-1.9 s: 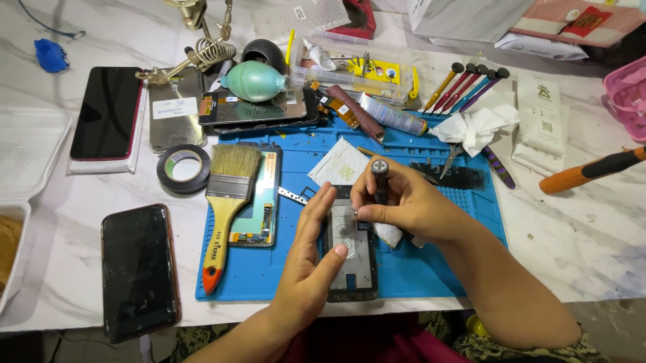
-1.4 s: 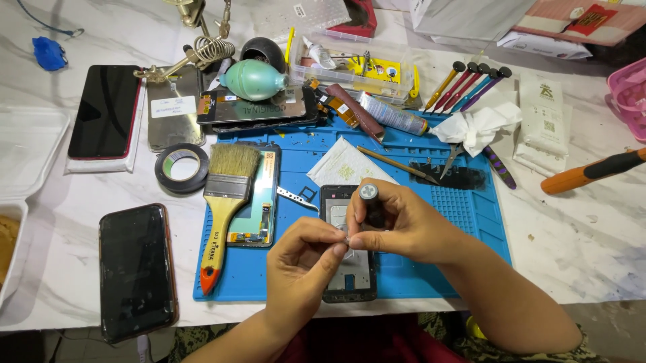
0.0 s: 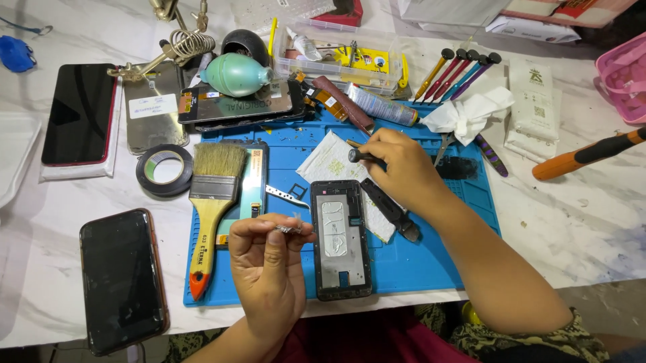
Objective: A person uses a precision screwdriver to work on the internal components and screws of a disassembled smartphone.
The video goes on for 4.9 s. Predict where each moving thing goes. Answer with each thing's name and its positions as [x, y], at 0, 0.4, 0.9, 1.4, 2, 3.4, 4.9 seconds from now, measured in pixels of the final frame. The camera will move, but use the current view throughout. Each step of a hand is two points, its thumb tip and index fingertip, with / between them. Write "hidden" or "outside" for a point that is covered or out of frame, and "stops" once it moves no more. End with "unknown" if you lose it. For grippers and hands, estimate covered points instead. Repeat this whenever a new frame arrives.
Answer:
dark gray precision screwdriver: [369, 158] [366, 153] [388, 137] [376, 139] [369, 141] [380, 181] [382, 219]
small clump of tiny screws: [286, 229] [288, 230] [289, 230] [286, 231] [287, 231] [302, 244] [296, 235]
left hand: [273, 234]/[271, 229] [275, 233]/[272, 231] [275, 234]/[272, 231] [272, 234]/[270, 231] [274, 234]/[271, 231] [329, 236]/[304, 237] [311, 227]/[297, 229]
right hand: [368, 160]/[359, 150] [362, 160]/[355, 152] [377, 148]/[390, 108] [367, 161]/[377, 113] [361, 159]/[369, 120] [368, 203]/[398, 136] [368, 240]/[431, 199]

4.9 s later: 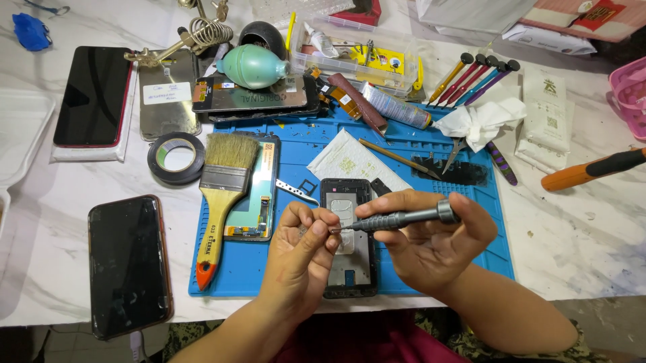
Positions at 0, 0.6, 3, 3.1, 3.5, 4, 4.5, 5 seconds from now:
dark gray precision screwdriver: [400, 219] [398, 232] hidden [329, 150] [326, 181] [314, 217] [311, 210] [314, 206]
left hand: [322, 224]/[307, 226] [331, 233]/[309, 232] [270, 214]/[267, 203] [276, 201]/[274, 193] [266, 206]/[266, 196] [278, 215]/[275, 209] [280, 212]/[281, 205] [270, 205]/[274, 192]
right hand: [383, 239]/[454, 201] [382, 243]/[459, 233] unknown

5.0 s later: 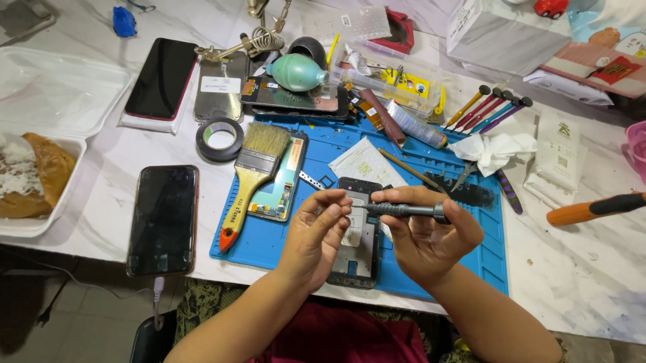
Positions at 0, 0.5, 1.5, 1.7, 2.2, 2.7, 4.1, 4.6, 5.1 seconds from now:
dark gray precision screwdriver: [404, 210] [403, 163] [381, 162] [380, 161] [378, 160] [382, 161] [375, 167] [388, 161] [396, 202]
small clump of tiny screws: hidden [308, 199] hidden hidden hidden hidden [302, 213] [317, 203] [332, 205]
left hand: [337, 206]/[340, 194] [303, 200]/[305, 184] [301, 205]/[303, 184] [301, 205]/[304, 184] [303, 206]/[305, 184] [303, 205]/[306, 183] [292, 205]/[311, 183] [319, 211]/[311, 176] [332, 213]/[322, 191]
right hand: [388, 217]/[455, 201] [389, 173]/[421, 144] [371, 173]/[382, 143] [371, 173]/[380, 143] [374, 168]/[382, 140] [372, 169]/[388, 140] [361, 176]/[373, 151] [373, 170]/[397, 138] [375, 211]/[441, 192]

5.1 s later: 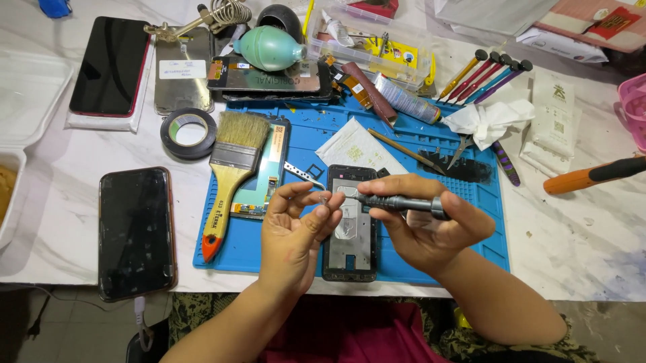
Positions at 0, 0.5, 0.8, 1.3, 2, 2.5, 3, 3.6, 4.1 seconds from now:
dark gray precision screwdriver: [399, 203] [395, 218] [393, 219] [394, 217] [394, 218] [392, 218] [385, 219] [386, 218] [378, 219]
small clump of tiny screws: [323, 201] [332, 206] [334, 210] [336, 210] [334, 208] [331, 203] [332, 204] hidden hidden
left hand: [324, 210]/[310, 185] [330, 213]/[328, 197] [332, 215]/[331, 199] [334, 218]/[328, 211] [331, 215]/[327, 209] [327, 209]/[320, 206] stops
right hand: [373, 212]/[454, 192] [367, 231]/[440, 215] [367, 230]/[440, 216] [372, 225]/[439, 221] [370, 225]/[436, 220] [366, 229]/[432, 222] [359, 228]/[424, 220] [361, 226]/[424, 221] [359, 227]/[417, 224]

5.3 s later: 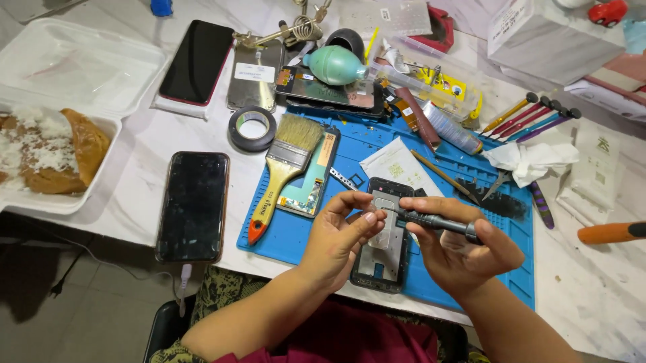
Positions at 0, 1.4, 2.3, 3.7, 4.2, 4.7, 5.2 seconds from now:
dark gray precision screwdriver: [437, 221] [432, 222] [442, 226] [433, 186] [410, 169] [405, 167] [401, 164]
left hand: [376, 218]/[368, 202] [374, 216]/[374, 210] [374, 219]/[369, 213] [356, 207]/[362, 191] [345, 205]/[355, 188] [346, 204]/[349, 181] [345, 206]/[349, 181]
right hand: [410, 229]/[478, 229] [408, 230]/[479, 223] [414, 235]/[486, 227] [411, 192]/[461, 174] [394, 176]/[425, 151] [390, 175]/[418, 149] [388, 175]/[412, 147]

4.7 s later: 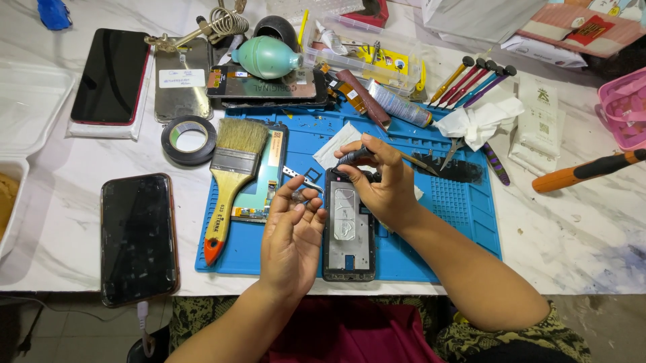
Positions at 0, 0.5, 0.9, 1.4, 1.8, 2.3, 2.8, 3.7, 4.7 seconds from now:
dark gray precision screwdriver: [354, 155] [350, 154] [346, 150] [342, 156] [344, 149] [335, 168] [334, 167] [334, 166] [342, 166]
right hand: [341, 166]/[363, 136] [339, 166]/[356, 134] [342, 161]/[353, 126] [334, 167]/[343, 135] [337, 164]/[345, 131] [325, 175]/[330, 153] [324, 180]/[337, 156] [328, 180]/[337, 148] [335, 174]/[352, 143]

